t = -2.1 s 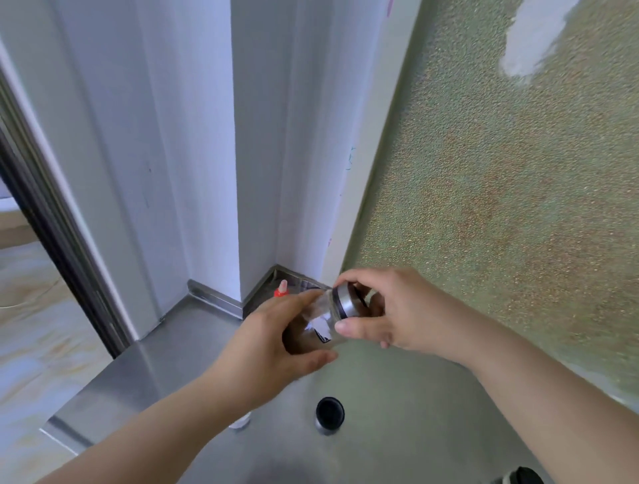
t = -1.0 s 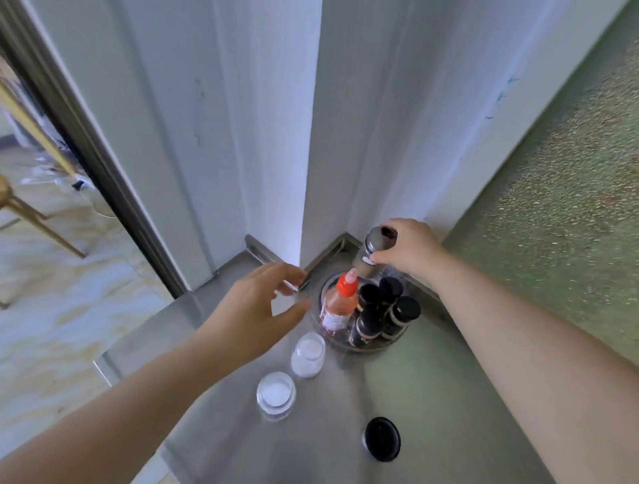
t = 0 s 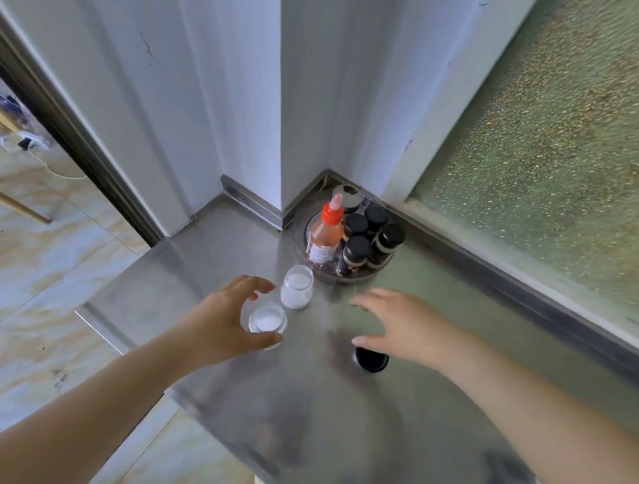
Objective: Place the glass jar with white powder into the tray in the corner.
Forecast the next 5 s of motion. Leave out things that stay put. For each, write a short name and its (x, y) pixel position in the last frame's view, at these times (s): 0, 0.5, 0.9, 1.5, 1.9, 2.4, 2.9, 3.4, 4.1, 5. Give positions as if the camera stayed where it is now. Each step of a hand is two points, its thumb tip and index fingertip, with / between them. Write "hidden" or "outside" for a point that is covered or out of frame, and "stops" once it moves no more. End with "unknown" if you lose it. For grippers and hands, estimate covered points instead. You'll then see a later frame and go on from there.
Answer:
glass jar of white powder: (268, 324) (269, 322) (317, 296) (421, 267) (469, 291) (503, 290) (526, 307) (517, 318) (489, 302) (496, 297)
steel jar lid with black lining: (370, 357) (360, 354) (399, 240) outside outside outside outside outside outside outside
left hand: (285, 342)/(279, 292) (278, 354)/(275, 309) (340, 341)/(339, 267) (567, 384)/(578, 257) outside outside outside outside outside outside
right hand: (350, 338)/(346, 300) (353, 367)/(356, 340) (385, 257)/(391, 214) (633, 381)/(600, 217) outside outside outside unknown

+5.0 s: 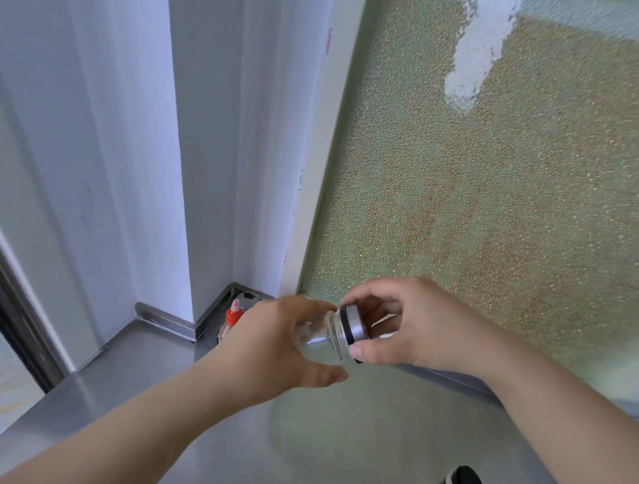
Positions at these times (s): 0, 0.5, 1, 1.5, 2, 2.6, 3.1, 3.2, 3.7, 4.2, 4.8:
glass jar of white powder: (318, 338) (314, 335) (320, 337) (318, 335) (316, 341) (314, 348) (308, 349) (309, 347) (312, 346) (315, 354) (301, 344)
steel jar lid with black lining: (353, 331) (352, 328) (355, 333) (363, 329) (359, 332) (350, 346) (343, 335) (344, 334) (351, 337) (352, 350) (332, 336)
left hand: (349, 380)/(347, 318) (350, 375)/(348, 329) (347, 369)/(339, 315) (351, 376)/(355, 324) (356, 393)/(356, 320) (348, 382)/(342, 333) (342, 385)/(339, 318) (347, 385)/(341, 320) (346, 388)/(349, 327) (342, 400)/(343, 333) (331, 380)/(329, 313)
right hand: (348, 357)/(335, 310) (336, 359)/(325, 307) (329, 310)/(351, 342) (346, 374)/(331, 305) (330, 366)/(342, 328) (332, 320)/(320, 318) (321, 369)/(318, 323) (322, 369)/(319, 319) (334, 379)/(328, 313) (342, 301)/(329, 359) (323, 353)/(312, 308)

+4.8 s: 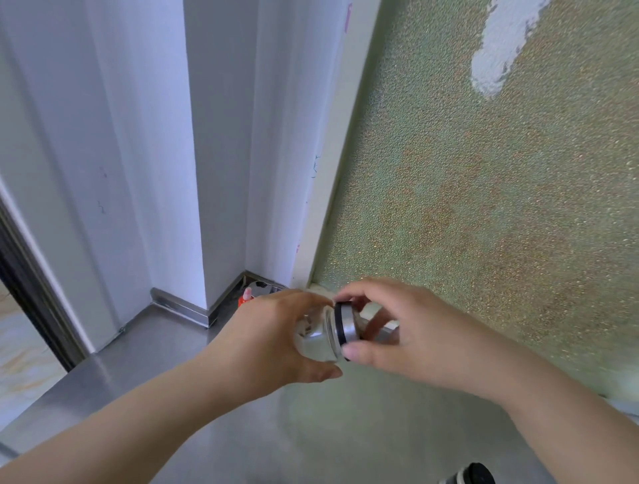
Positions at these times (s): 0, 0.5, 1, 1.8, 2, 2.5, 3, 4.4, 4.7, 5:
glass jar of white powder: (315, 335) (306, 329) (297, 335) (284, 347) (282, 368) (266, 381) (280, 367) (283, 280) (280, 291) (281, 296)
steel jar lid with black lining: (346, 328) (338, 324) (324, 329) (310, 334) (306, 353) (296, 334) (301, 318) (287, 267) (281, 283) (282, 287)
left hand: (344, 373)/(344, 305) (337, 367)/(331, 282) (325, 372)/(315, 312) (311, 375)/(298, 328) (306, 391)/(293, 341) (286, 341)/(297, 362) (301, 345)/(298, 352) (225, 345)/(227, 334) (207, 351)/(212, 342) (210, 360)/(209, 344)
right hand: (337, 345)/(326, 299) (327, 355)/(314, 283) (312, 347)/(306, 295) (285, 361)/(286, 313) (282, 379)/(283, 335) (288, 361)/(274, 317) (289, 323)/(287, 322) (282, 279)/(288, 272) (276, 292)/(287, 291) (281, 285)/(291, 267)

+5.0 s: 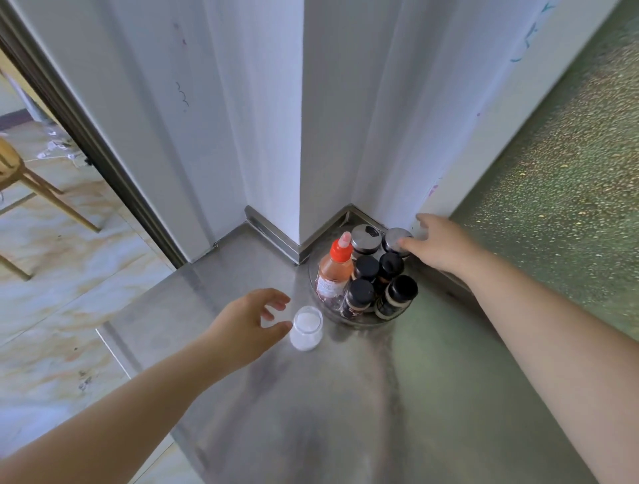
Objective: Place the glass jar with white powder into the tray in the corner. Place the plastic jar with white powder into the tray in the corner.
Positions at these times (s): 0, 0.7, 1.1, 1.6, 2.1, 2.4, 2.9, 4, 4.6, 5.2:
plastic jar of white powder: (307, 328) (389, 388) outside outside outside hidden hidden hidden hidden (457, 413)
beige plastic cap: hidden outside outside outside outside hidden hidden hidden hidden (549, 416)
left hand: (291, 322)/(293, 301) (402, 432)/(421, 384) outside unknown
right hand: (397, 240)/(416, 216) (557, 441)/(560, 394) outside outside outside unknown

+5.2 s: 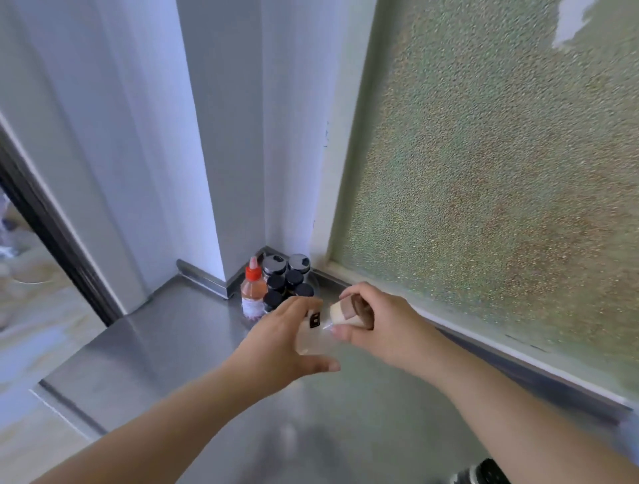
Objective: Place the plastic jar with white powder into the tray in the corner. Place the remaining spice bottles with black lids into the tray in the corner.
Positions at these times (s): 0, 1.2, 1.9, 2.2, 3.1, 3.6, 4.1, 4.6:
plastic jar of white powder: (315, 332) (310, 286) (299, 308) stops
beige plastic cap: (350, 312) (313, 273) (300, 292) stops
spice bottle with black flip lid: (479, 475) (479, 475) (479, 475) (479, 475) (480, 476) (489, 435) (483, 382) (488, 327)
left hand: (341, 363)/(329, 298) (246, 309)/(248, 285) (267, 316)/(271, 294) (356, 358)/(361, 336) outside (502, 470)/(509, 431) (520, 444)/(499, 388) (517, 380)/(487, 316)
right hand: (328, 329)/(336, 298) (303, 282)/(314, 273) (320, 302)/(328, 269) (417, 366)/(418, 334) outside/(512, 456) (526, 436)/(518, 434) (532, 378)/(501, 377) (522, 304)/(507, 335)

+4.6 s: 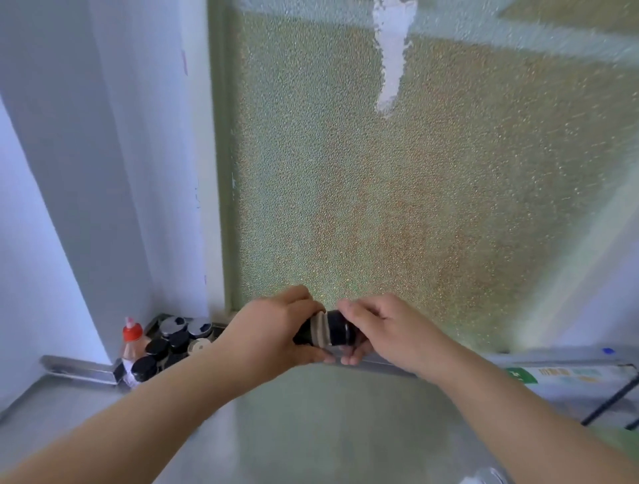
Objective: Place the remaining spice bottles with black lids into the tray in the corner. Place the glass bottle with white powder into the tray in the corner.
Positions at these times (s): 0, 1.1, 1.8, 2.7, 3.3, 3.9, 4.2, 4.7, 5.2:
spice bottle with black flip lid: (323, 329) (248, 383) (174, 387) (208, 331) (193, 359) (206, 335) (206, 335) hidden hidden
round clear turntable tray: (175, 357) (175, 357) (175, 357) (181, 372) (179, 374) (183, 372) (183, 372) (183, 372) hidden
small glass bottle of white powder: (483, 477) (483, 477) (483, 477) (483, 477) (483, 477) (483, 477) (483, 477) (483, 477) outside
left hand: (337, 362)/(323, 321) (265, 410)/(253, 367) (198, 410)/(181, 384) (131, 382)/(135, 353) (135, 380)/(138, 359) (125, 384)/(130, 363) (190, 373)/(194, 344) (405, 449)/(406, 419) outside/(477, 469)
right hand: (331, 305)/(333, 331) (263, 397)/(248, 357) (171, 393)/(184, 373) (204, 335)/(214, 329) (191, 360)/(194, 346) (208, 342)/(206, 309) (247, 359)/(246, 329) (477, 466)/(472, 428) outside

